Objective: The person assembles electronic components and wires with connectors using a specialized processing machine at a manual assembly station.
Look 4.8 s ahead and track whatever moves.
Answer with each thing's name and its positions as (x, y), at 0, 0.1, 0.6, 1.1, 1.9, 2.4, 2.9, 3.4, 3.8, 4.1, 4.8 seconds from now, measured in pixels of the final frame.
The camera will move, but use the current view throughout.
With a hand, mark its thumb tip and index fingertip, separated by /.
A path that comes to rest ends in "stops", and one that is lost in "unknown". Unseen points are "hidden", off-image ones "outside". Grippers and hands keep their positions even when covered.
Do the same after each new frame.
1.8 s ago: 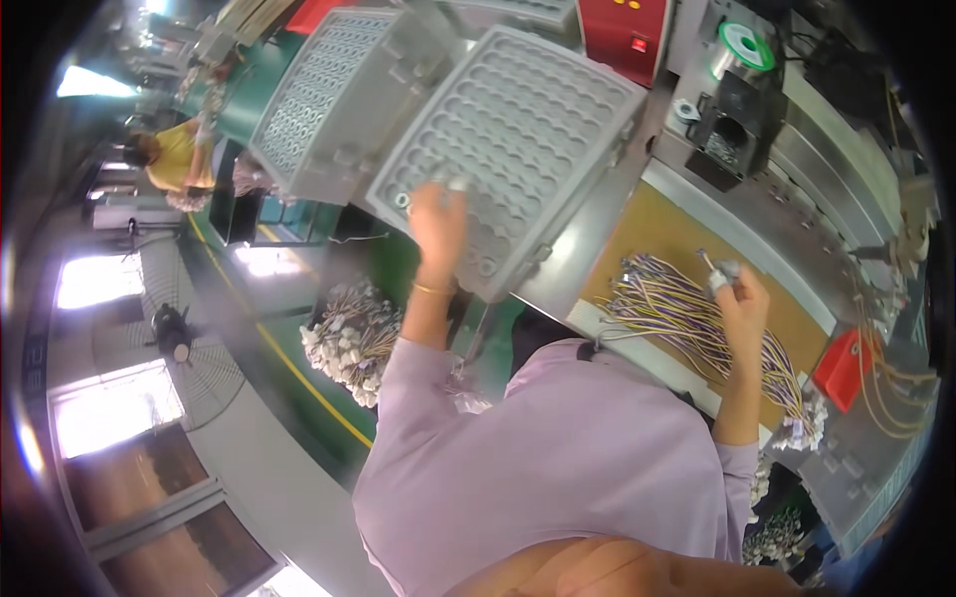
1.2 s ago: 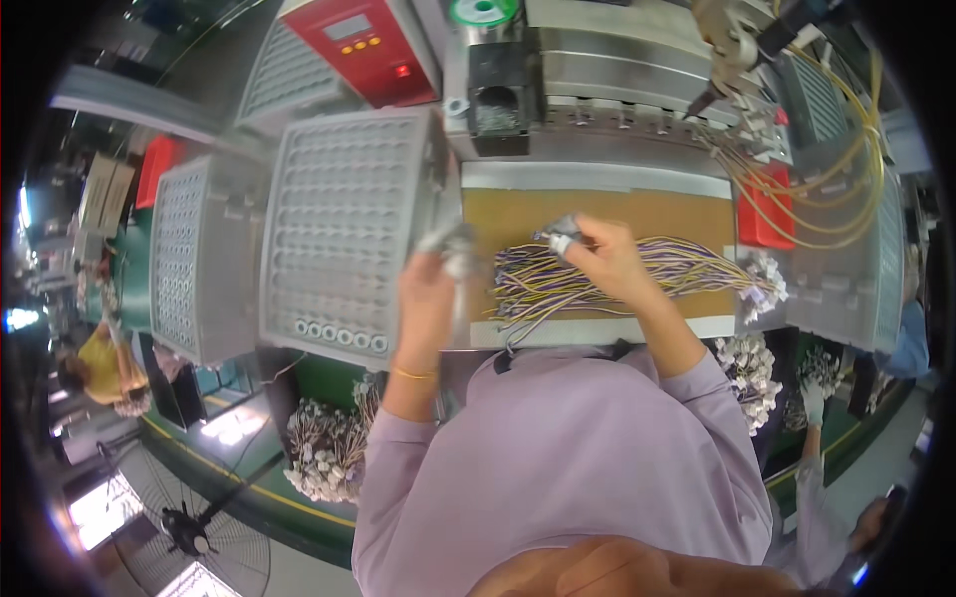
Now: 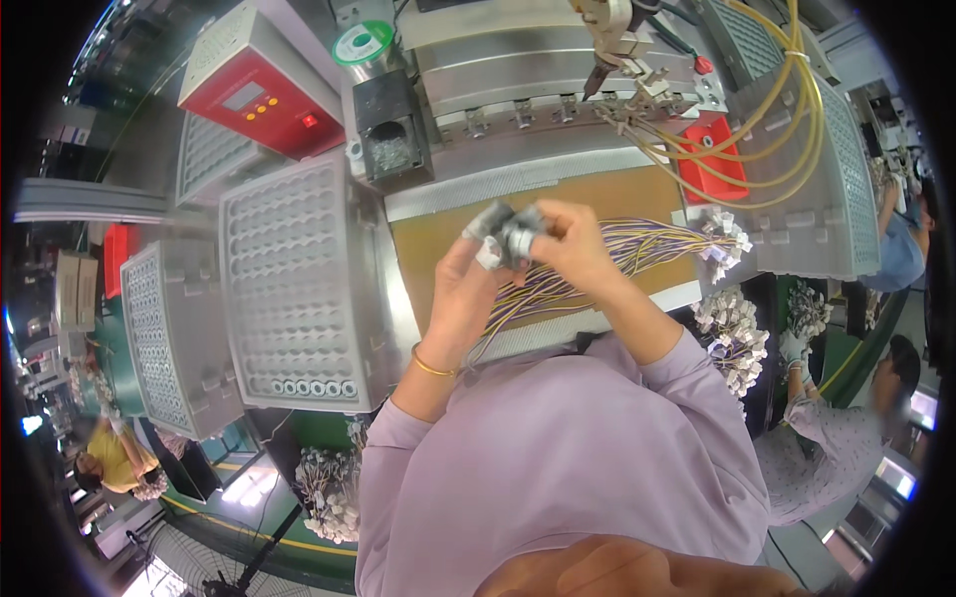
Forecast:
small round metal motor: (515, 239) (571, 182) (613, 139) (616, 112) hidden hidden hidden hidden hidden hidden hidden
small round metal motor: (278, 387) (278, 387) (278, 387) (278, 387) (278, 387) (336, 341) (442, 265) (477, 256) (499, 259) (519, 243) (643, 132)
yellow and purple wire harness: (627, 239) (644, 227) (610, 244) (614, 210) stops
yellow and purple wire harness: hidden hidden (593, 232) (580, 233) (530, 244) (597, 239) (600, 239) (609, 246) (618, 251) (633, 244) (619, 208)
left hand: (497, 247)/(506, 214) (500, 239)/(499, 205) (505, 249)/(510, 238) (477, 265)/(482, 252) (403, 288)/(394, 263) (277, 382)/(263, 384) (433, 273)/(437, 237) (480, 270)/(465, 228) (490, 271)/(486, 239) (502, 246)/(513, 213) (481, 250)/(491, 237)
right hand: (527, 234)/(515, 227) (576, 186)/(567, 180) (634, 134)/(621, 132) (647, 160)/(644, 157) (462, 277)/(455, 264) (499, 240)/(494, 233) (503, 248)/(500, 245) (505, 256)/(501, 253) (523, 266)/(516, 262) (524, 253)/(518, 241) (656, 119)/(652, 131)

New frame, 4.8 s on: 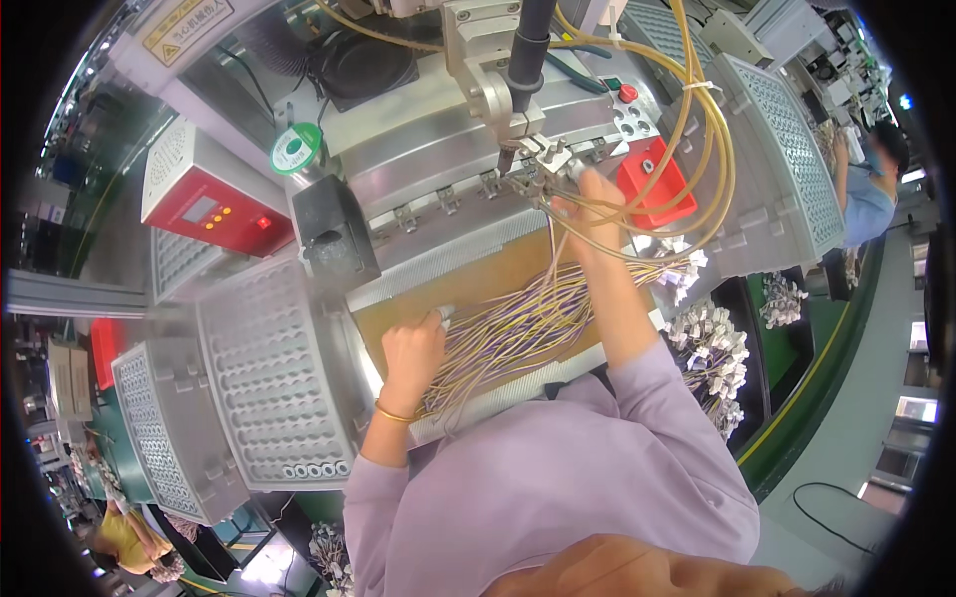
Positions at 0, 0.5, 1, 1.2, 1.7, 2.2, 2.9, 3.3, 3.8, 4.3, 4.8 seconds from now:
small round metal motor: (291, 472) (291, 472) (292, 468) (270, 467) (441, 342) (463, 335) (608, 173) (603, 156) hidden hidden hidden
yellow and purple wire harness: (538, 291) (517, 308) (540, 319) (547, 307) (568, 303) (575, 300) (555, 255) (549, 250) (534, 265) stops
yellow and purple wire harness: hidden hidden hidden hidden hidden hidden (538, 295) (507, 306) (493, 312) (495, 316) (522, 291)
left hand: (438, 325)/(445, 312) (410, 347)/(404, 323) (294, 464)/(278, 468) (286, 455)/(269, 448) (450, 351)/(434, 314) (453, 338)/(453, 314) (439, 322)/(446, 306) (392, 333)/(393, 311) (387, 334)/(380, 310) (379, 333)/(377, 314) (295, 468)/(282, 469)
right hand: (579, 166)/(578, 178) (485, 311)/(483, 302) (471, 331)/(455, 323) (461, 332)/(459, 327) (475, 331)/(475, 326) (480, 332)/(480, 327) (617, 176)/(618, 186) (613, 156)/(597, 162) (641, 133)/(645, 121) (465, 315)/(451, 292) (433, 311)/(429, 308)

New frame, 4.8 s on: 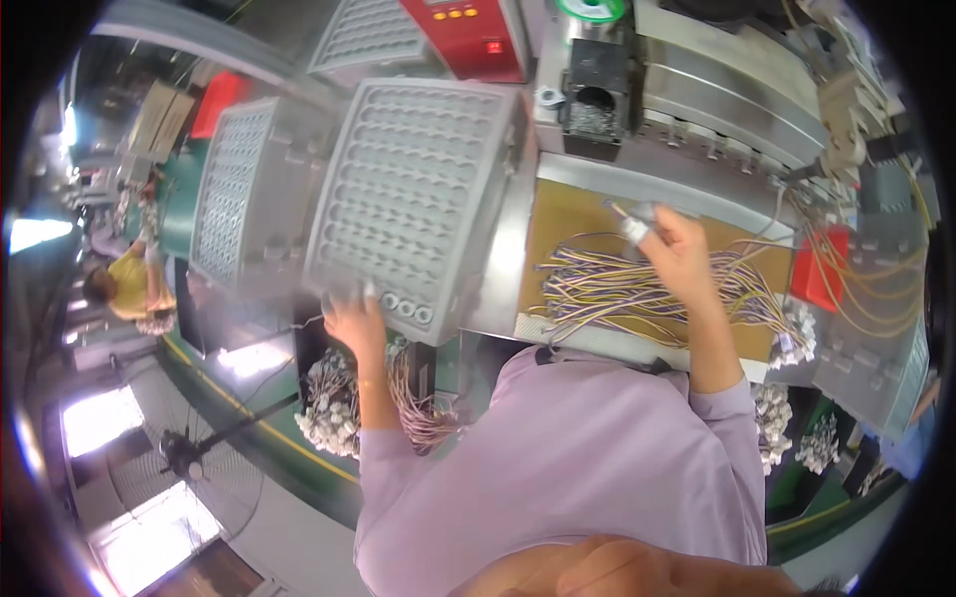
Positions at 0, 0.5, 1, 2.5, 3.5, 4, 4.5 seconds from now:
small round metal motor: (372, 296) (559, 243) (618, 249) (676, 137) stops
small round metal motor: (390, 301) (390, 301) (390, 301) (390, 301) (388, 301) (604, 248) (629, 248)
yellow and purple wire harness: (717, 269) (715, 286) (725, 292) (688, 233) stops
yellow and purple wire harness: hidden hidden hidden (648, 250) (726, 293) (722, 300) (731, 296)
left hand: (365, 289)/(349, 283) (549, 254)/(548, 216) (608, 263)/(612, 224) (550, 225)/(567, 210) (386, 298)/(369, 285) (593, 263)/(598, 227) (608, 253)/(618, 228)
right hand: (633, 229)/(629, 223) (620, 249)/(618, 241) (638, 261)/(637, 254) (682, 192)/(687, 200) (619, 247)/(619, 241) (628, 262)/(626, 254) (635, 264)/(641, 263)

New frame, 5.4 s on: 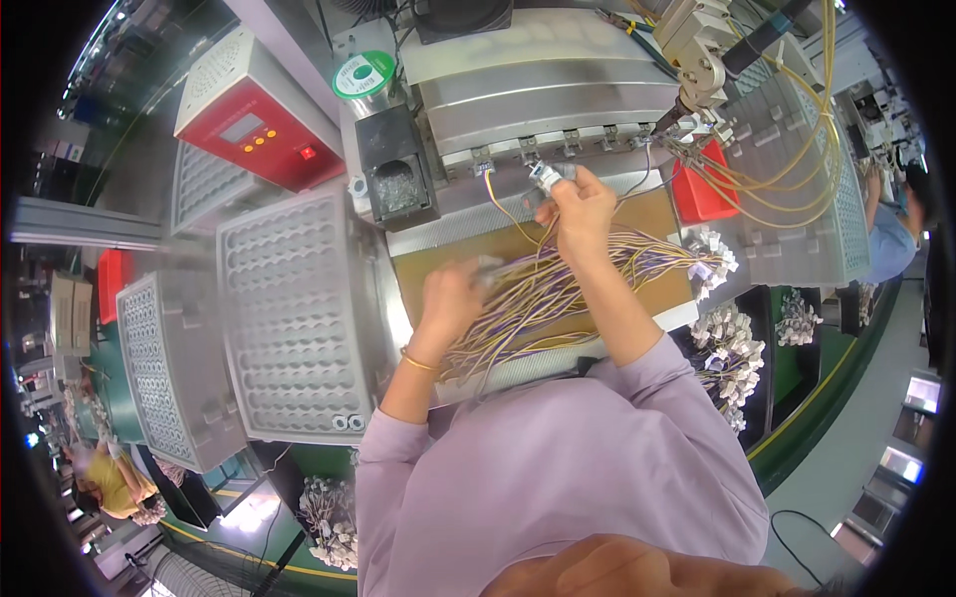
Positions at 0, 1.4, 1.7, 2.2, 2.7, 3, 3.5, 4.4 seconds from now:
small round metal motor: (341, 422) (337, 425) (390, 343) (477, 297) (486, 283) (582, 174) (571, 149) (570, 148)
yellow and purple wire harness: (545, 257) (567, 229) (567, 229) (567, 229) (567, 229) (567, 229) (567, 229) hidden
yellow and purple wire harness: (568, 257) (589, 269) (592, 283) (599, 281) (605, 282) (592, 260) (551, 243) (561, 229)
left hand: (485, 280)/(498, 267) (340, 423)/(324, 419) (387, 346)/(374, 319) (481, 311)/(466, 270) (474, 288)/(479, 258) (488, 279)/(486, 249) (459, 299)/(472, 283) (337, 426)/(326, 420)
right hand: (553, 181)/(546, 180) (492, 283)/(488, 278) (494, 293)/(489, 286) (504, 292)/(502, 285) (501, 282)/(492, 275) (589, 182)/(581, 180) (575, 158)/(566, 165) (508, 278)/(496, 273)

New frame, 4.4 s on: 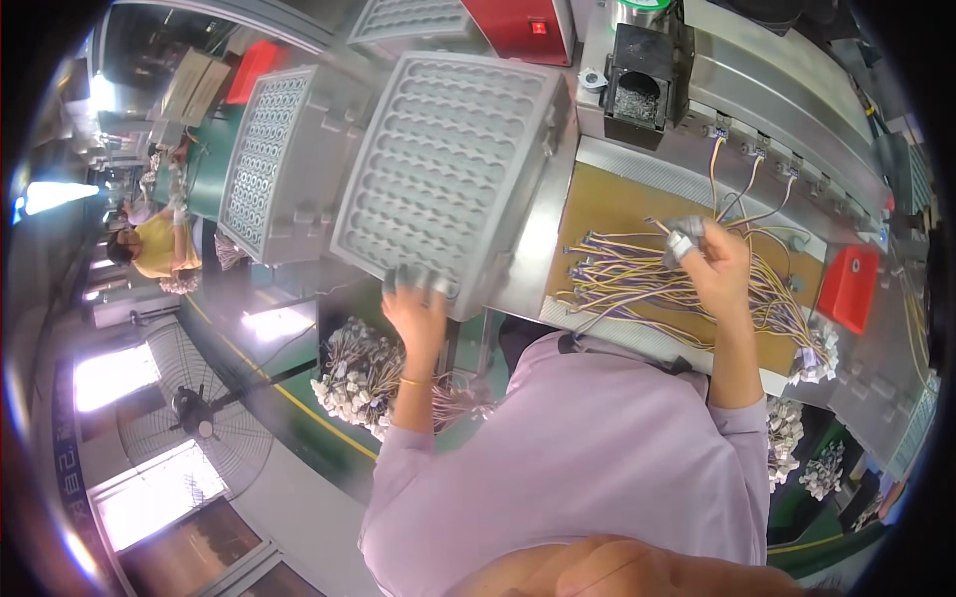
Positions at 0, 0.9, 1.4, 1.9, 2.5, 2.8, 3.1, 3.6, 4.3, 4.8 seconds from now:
clear plastic tray: (439, 175) (439, 175) (439, 175) (439, 175) (439, 175) (439, 175) (439, 175) (449, 168) (322, 68) outside
small round metal motor: (435, 287) (658, 242) (676, 235) (815, 211) (818, 188) stops
yellow and purple wire harness: (754, 276) (767, 299) (771, 302) (772, 284) (776, 245) (776, 245) (776, 245) (776, 245) hidden hidden
yellow and purple wire harness: hidden hidden hidden (729, 277) (677, 242) (716, 279) (715, 279) (728, 287) (747, 289) (739, 271)
left hand: (428, 281)/(420, 270) (642, 256)/(651, 215) (660, 232)/(674, 208) (653, 257)/(669, 245) (579, 231)/(591, 209) (584, 229)/(588, 195) (577, 242)/(581, 207) (514, 248)/(506, 212) (321, 192)/(304, 163) outside
right hand: (680, 242)/(672, 231) (671, 255)/(673, 251) (679, 251)/(677, 233) (813, 223)/(809, 224) (750, 247)/(750, 234) (636, 250)/(627, 224) (637, 251)/(629, 221) (644, 252)/(649, 245) (663, 258)/(660, 250) (662, 258)/(664, 254)

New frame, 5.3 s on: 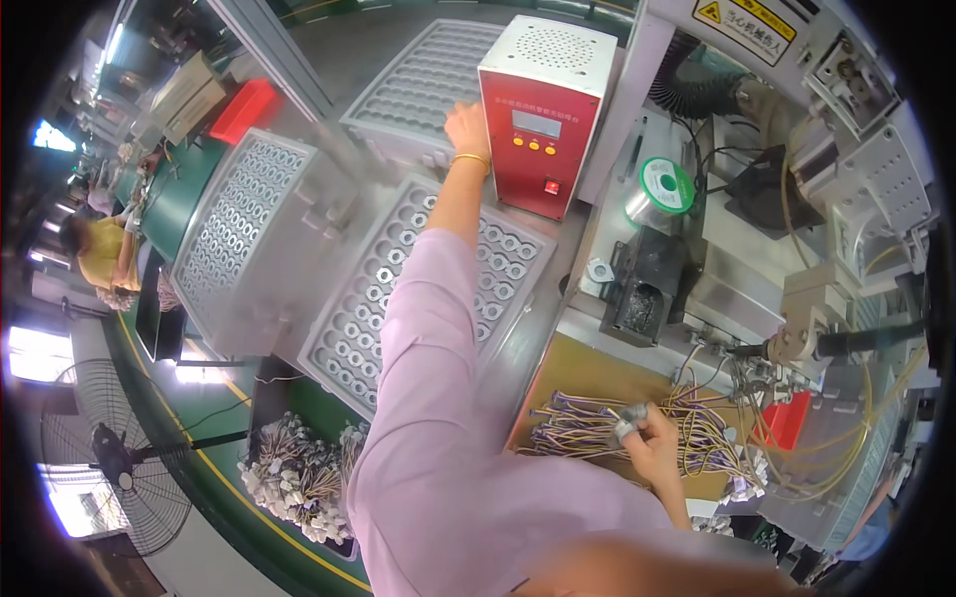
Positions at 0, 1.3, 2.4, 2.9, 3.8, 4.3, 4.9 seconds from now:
clear plastic tray: (430, 87) (446, 123) stops
small round metal motor: hidden (625, 406) (731, 408) (776, 383) hidden hidden hidden
small round metal motor: hidden hidden hidden hidden hidden (433, 198) (537, 316)
yellow and purple wire harness: (687, 440) (708, 465) (710, 461) (712, 427) (717, 415) hidden hidden
yellow and purple wire harness: hidden hidden hidden (667, 425) (675, 446) (696, 453) (706, 453)
left hand: (485, 112)/(482, 111) (620, 421)/(630, 386) (644, 411)/(657, 381) (598, 402)/(612, 394) (567, 404)/(587, 398) (441, 207)/(429, 196) (532, 319)/(537, 289)
right hand: (625, 425)/(627, 422) (646, 424)/(647, 421) (726, 413)/(725, 406) (779, 391)/(770, 395) (607, 419)/(611, 405) (631, 410)/(634, 408) (648, 402)/(649, 398)

